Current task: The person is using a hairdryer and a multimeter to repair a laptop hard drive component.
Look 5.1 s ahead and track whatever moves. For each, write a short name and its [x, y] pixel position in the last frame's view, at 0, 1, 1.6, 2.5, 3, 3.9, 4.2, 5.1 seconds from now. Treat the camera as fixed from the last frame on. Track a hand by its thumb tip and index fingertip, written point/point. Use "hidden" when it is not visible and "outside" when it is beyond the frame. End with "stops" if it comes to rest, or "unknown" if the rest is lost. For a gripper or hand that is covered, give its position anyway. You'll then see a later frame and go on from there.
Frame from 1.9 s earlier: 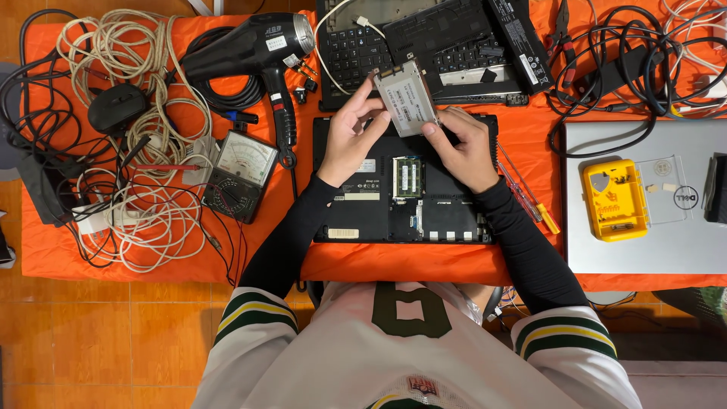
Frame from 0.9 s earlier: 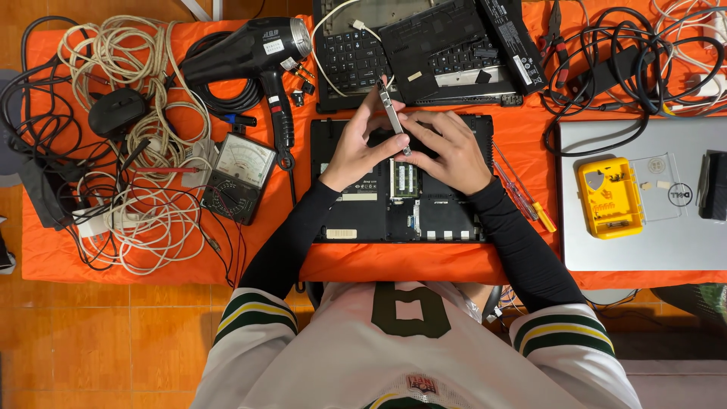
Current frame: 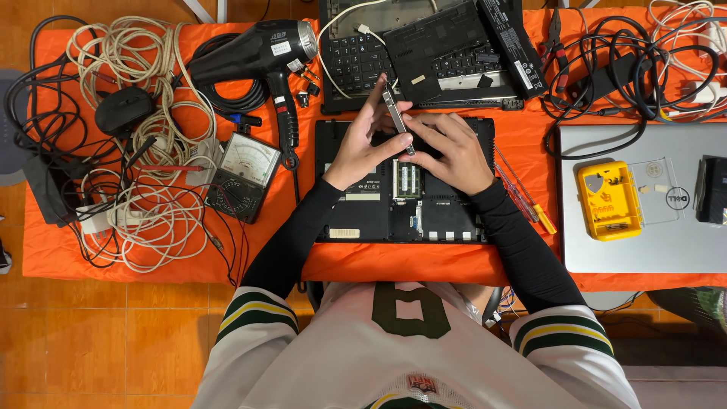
silver laptop hard drive: [396, 116] [399, 114] [398, 114] [391, 108] [390, 115] [250, 88] [247, 95] [299, 96]
black hair dryer: [258, 53] [258, 53] [258, 53] [258, 53] [258, 53] [292, 47] [297, 49] [495, 83]
left hand: [407, 139]/[381, 75] [407, 140]/[389, 78] [408, 140]/[386, 78] [406, 124]/[369, 82] [413, 124]/[377, 91] [212, 95]/[228, 56] [197, 105]/[206, 61] [262, 95]/[292, 58]
right hand: [405, 162]/[407, 117] [406, 158]/[407, 114] [403, 157]/[405, 114] [501, 147]/[499, 133] [530, 209]/[533, 195] [284, 106]/[295, 88] [289, 96]/[307, 83] [489, 136]/[475, 148]

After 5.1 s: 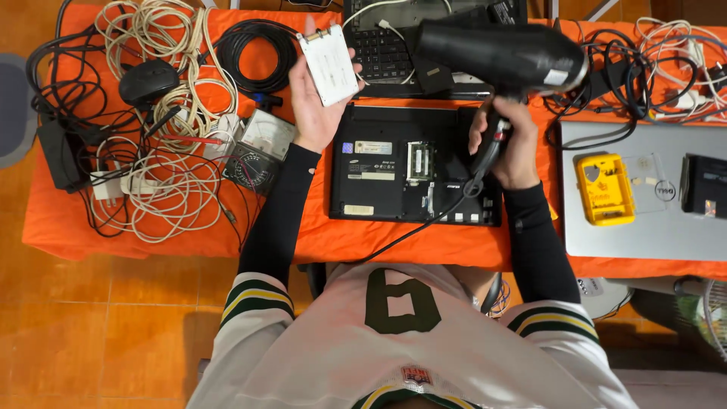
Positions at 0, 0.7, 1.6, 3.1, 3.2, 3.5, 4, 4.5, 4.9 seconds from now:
silver laptop hard drive: [329, 65] [344, 72] stops
black hair dryer: [505, 57] [481, 87] [475, 88] [468, 91] stops
left hand: [298, 59]/[326, 31] [346, 78]/[339, 45] [352, 82]/[329, 38] [349, 83]/[334, 53] [349, 82]/[334, 52] [345, 80]/[334, 52] [348, 79]/[329, 44] stops
right hand: [501, 99]/[488, 113] [469, 122]/[460, 126] [462, 125]/[458, 131] [462, 129]/[458, 134] stops

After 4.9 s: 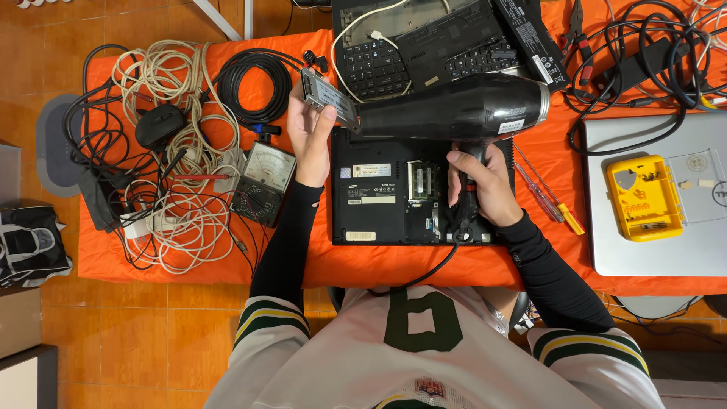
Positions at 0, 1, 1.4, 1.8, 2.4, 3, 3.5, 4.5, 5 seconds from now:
left hand: [332, 109]/[314, 75] [303, 109]/[301, 77] [306, 106]/[324, 81] [336, 108]/[322, 74] [324, 102]/[329, 83] [322, 104]/[328, 83] [323, 104]/[331, 84] [321, 104]/[336, 94] [318, 100]/[332, 83]

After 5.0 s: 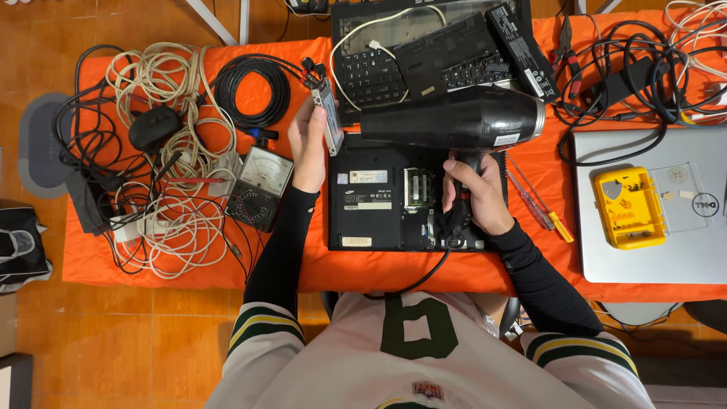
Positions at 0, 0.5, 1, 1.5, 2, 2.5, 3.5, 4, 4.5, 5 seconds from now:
silver laptop hard drive: [327, 115] [329, 115] [334, 114] [323, 99] stops
left hand: [318, 109]/[330, 93] [317, 110]/[336, 100] [329, 112]/[332, 89] [335, 113]/[304, 75] [342, 115]/[304, 81] stops

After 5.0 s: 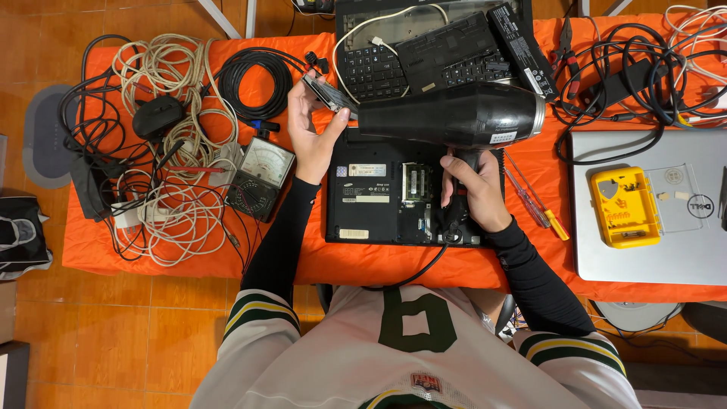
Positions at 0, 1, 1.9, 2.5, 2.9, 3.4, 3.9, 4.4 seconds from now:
left hand: [346, 111]/[312, 74] [348, 112]/[317, 76] [349, 113]/[317, 75] [343, 110]/[325, 74] [344, 113]/[328, 75] stops

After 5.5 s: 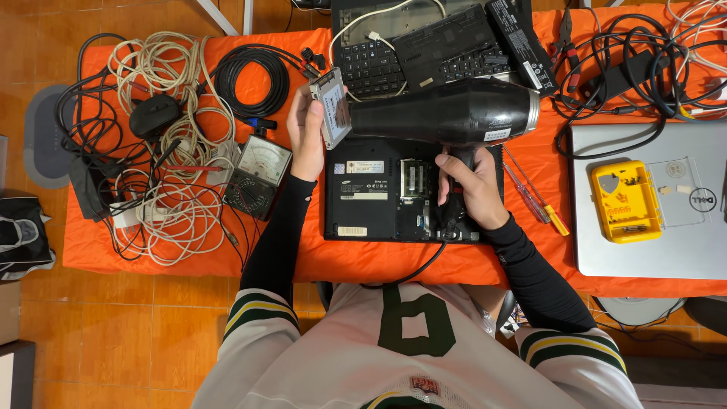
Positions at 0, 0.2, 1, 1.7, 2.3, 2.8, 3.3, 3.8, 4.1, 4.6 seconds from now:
silver laptop hard drive: [332, 107] [331, 107] [332, 108] [335, 108] [340, 110] [338, 110] [335, 105] [318, 90] stops
left hand: [317, 104]/[328, 88] [316, 104]/[328, 88] [319, 104]/[329, 85] [323, 104]/[330, 84] [340, 113]/[332, 78] [326, 108]/[329, 73] [306, 95]/[322, 71] [287, 92]/[292, 78] [285, 94]/[299, 84] [285, 89]/[307, 67]

